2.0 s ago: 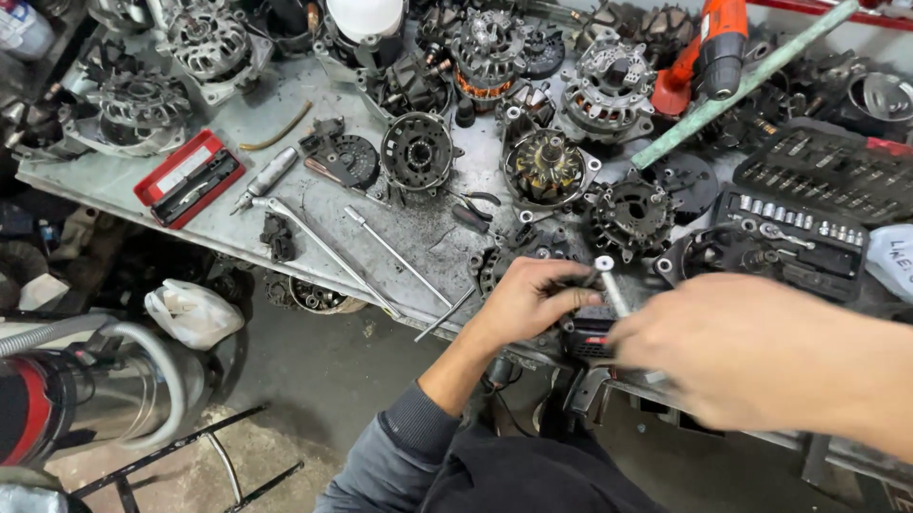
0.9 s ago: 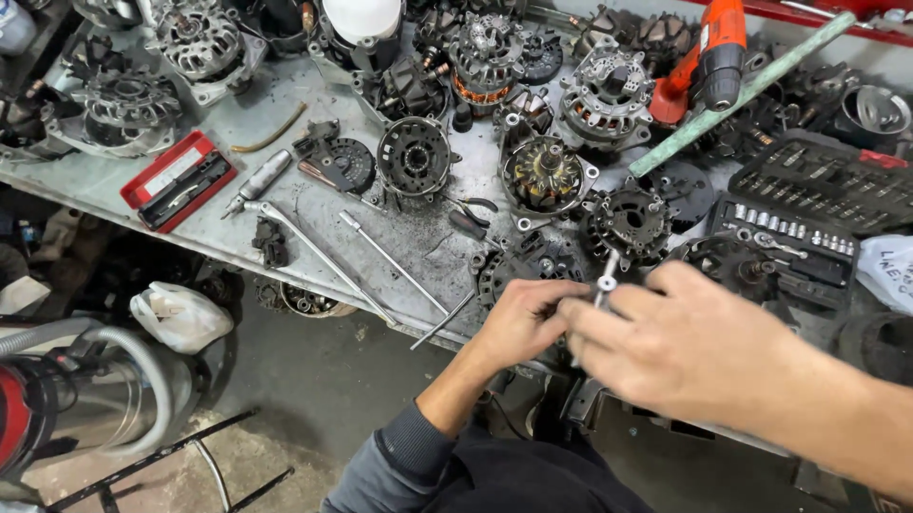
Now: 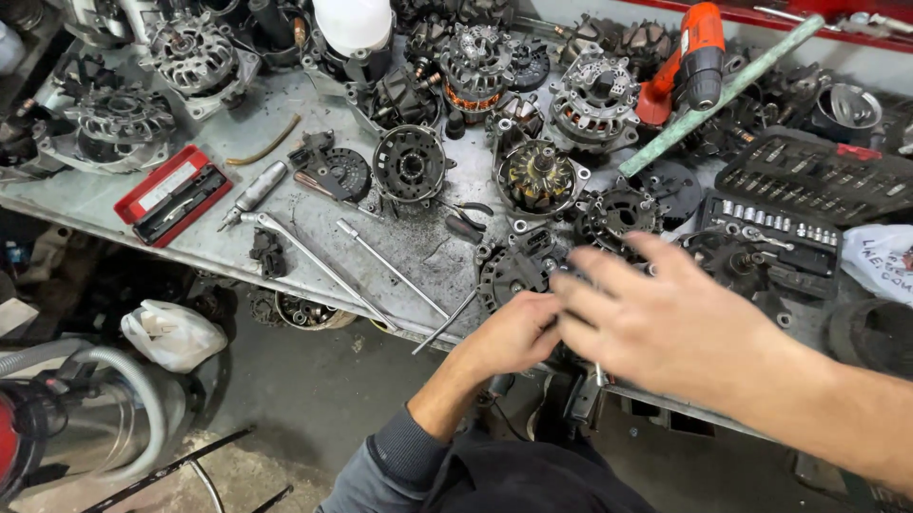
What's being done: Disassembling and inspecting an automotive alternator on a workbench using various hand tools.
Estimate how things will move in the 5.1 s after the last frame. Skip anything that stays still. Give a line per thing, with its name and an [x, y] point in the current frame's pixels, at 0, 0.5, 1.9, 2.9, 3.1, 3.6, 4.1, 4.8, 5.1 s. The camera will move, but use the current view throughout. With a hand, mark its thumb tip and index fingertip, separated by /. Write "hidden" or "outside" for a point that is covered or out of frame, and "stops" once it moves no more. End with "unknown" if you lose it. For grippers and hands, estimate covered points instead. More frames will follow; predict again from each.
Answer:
steel T-handle socket wrench: [598, 368] [589, 321] [580, 280] [566, 290] [571, 281] [581, 283] [567, 277] [751, 255] [783, 298]
left hand: [558, 333]/[575, 325] [574, 320]/[585, 299] [583, 313]/[551, 301] [568, 318]/[545, 300] [564, 303]/[554, 287] [557, 313]/[548, 295] [539, 318]/[547, 308] [548, 346]/[533, 234] [553, 310]/[548, 275]
right hand: [602, 327]/[585, 309] [637, 300]/[624, 285] [588, 292]/[625, 208] [585, 306]/[561, 254] [555, 292]/[545, 260] [556, 288]/[544, 263] [543, 295]/[542, 254] [780, 247]/[763, 228] [845, 278]/[813, 280]

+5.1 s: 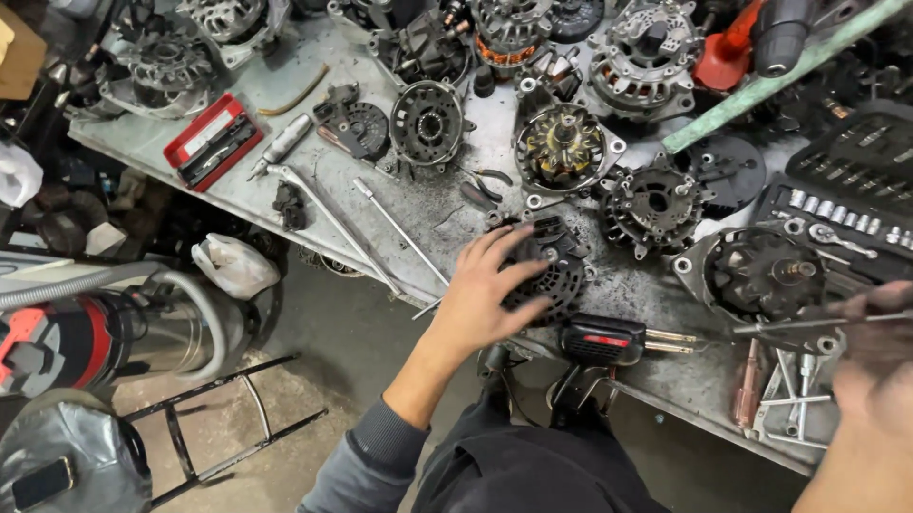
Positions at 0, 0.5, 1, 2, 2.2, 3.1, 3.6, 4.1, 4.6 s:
steel T-handle socket wrench: [842, 321] [746, 342] [831, 337] [871, 266] stops
black perforated alternator cover: [551, 274] [551, 274] [551, 274] [551, 274] [551, 277] [525, 272] [526, 273] [389, 235] [414, 237]
left hand: [545, 305]/[546, 265] [542, 287]/[552, 270] [463, 233]/[445, 203] [560, 324]/[526, 227] [553, 324]/[504, 240] [547, 323]/[494, 249] [542, 315]/[490, 261] [416, 260]/[355, 226] [489, 263]/[452, 209]
right hand: outside/[889, 305] [711, 358]/[703, 339] [822, 363]/[823, 349] [762, 294]/[776, 271] [597, 304]/[600, 281] [574, 272]/[576, 259] [588, 269]/[589, 263] [733, 308]/[726, 305] [782, 359]/[788, 344]

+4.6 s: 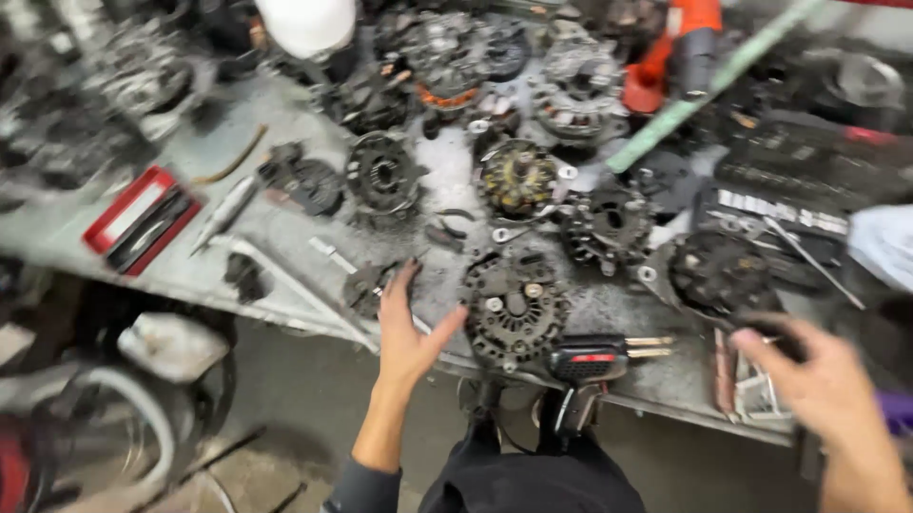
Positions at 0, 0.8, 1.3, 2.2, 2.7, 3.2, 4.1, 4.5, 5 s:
dark grimy alternator: [515, 306] [519, 312] [517, 316] [508, 307] [540, 300] [558, 320] [512, 303] [503, 302] [510, 305]
large reddish-brown screwdriver: [723, 370] [748, 378] [704, 350] [566, 260] hidden hidden [597, 271] [543, 259] [563, 283]
left hand: [463, 315]/[414, 266] [529, 363]/[479, 277] [544, 376]/[482, 266] [530, 363]/[490, 268] [563, 357]/[525, 260] [555, 377]/[537, 272] [543, 349]/[518, 268] [549, 343]/[520, 274] [547, 342]/[528, 276]
right hand: [748, 347]/[748, 331] [742, 413]/[777, 427] unknown

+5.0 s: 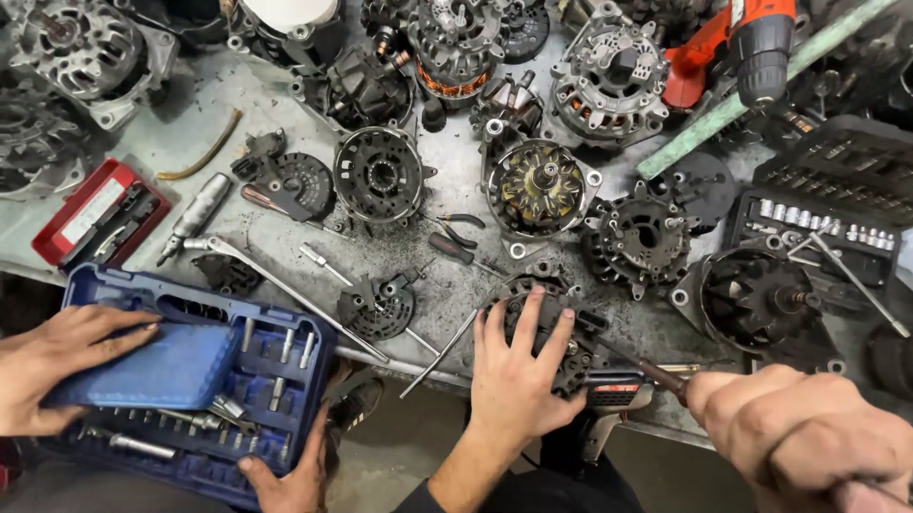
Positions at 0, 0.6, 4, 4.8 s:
dark grimy alternator: [545, 336] [543, 328] [569, 351] [554, 356]
large reddish-brown screwdriver: [673, 382] [670, 344] hidden outside
left hand: [585, 381]/[571, 308] [585, 373]/[570, 306] [617, 426]/[610, 332] [580, 435]/[521, 359]
right hand: [826, 486]/[801, 499] [795, 355]/[774, 364] [792, 407]/[806, 431] outside

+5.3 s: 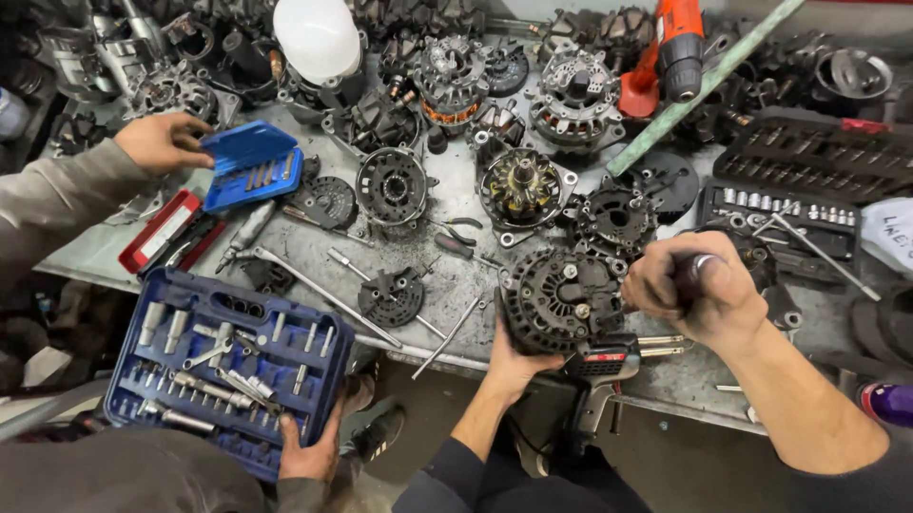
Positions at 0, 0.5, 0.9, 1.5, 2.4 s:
large reddish-brown screwdriver: [682, 278] [617, 304] [643, 299] [644, 287] [637, 244]
left hand: [557, 365]/[514, 293] [551, 360]/[484, 281] [639, 331]/[628, 304] [620, 324]/[630, 300] [628, 299]/[622, 270]
right hand: [717, 272]/[680, 303] [614, 305]/[643, 276] [649, 322]/[650, 237] [678, 284]/[632, 276] [657, 210]/[640, 195]

